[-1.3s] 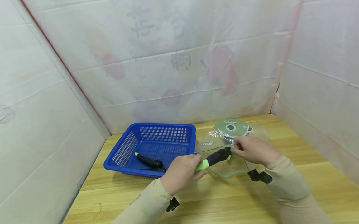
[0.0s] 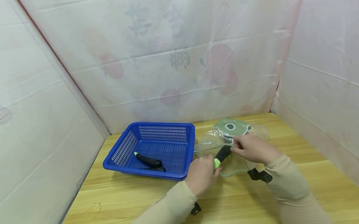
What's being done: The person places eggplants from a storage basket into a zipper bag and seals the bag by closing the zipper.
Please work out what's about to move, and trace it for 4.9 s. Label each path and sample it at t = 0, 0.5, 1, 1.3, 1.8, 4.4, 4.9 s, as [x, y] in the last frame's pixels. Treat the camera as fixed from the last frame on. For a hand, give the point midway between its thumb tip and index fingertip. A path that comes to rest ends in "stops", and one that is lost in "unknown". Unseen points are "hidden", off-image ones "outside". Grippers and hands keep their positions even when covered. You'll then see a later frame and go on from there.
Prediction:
dark eggplant with green stem: [221, 156] [223, 154] [224, 152] [224, 150] [226, 148] hidden hidden
left hand: [223, 168] [223, 166] [226, 164] [228, 162] [229, 161] [236, 154] [235, 157]

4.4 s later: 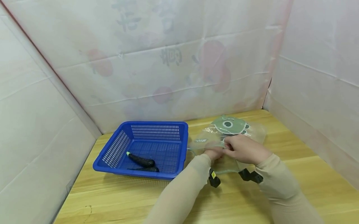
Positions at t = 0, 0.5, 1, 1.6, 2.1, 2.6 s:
left hand: [229, 153] [228, 155] [231, 159] [235, 162] [226, 158] [183, 141]

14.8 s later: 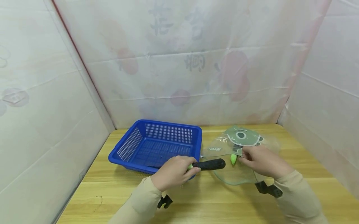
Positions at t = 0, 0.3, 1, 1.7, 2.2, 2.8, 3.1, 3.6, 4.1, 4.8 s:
dark eggplant with green stem: [206, 166] [210, 164] [223, 167] [233, 170] [237, 169] [240, 167] [241, 166] [240, 166] stops
left hand: [205, 168] [209, 167] [221, 172] [232, 175] [237, 174] [243, 172] [245, 173] [246, 172] [243, 170] [243, 169]

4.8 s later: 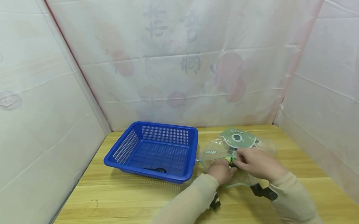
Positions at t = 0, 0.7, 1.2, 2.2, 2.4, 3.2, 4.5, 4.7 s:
left hand: [239, 170] [239, 174] [238, 173] [241, 177] [242, 178] [240, 173] [202, 156] [195, 154]

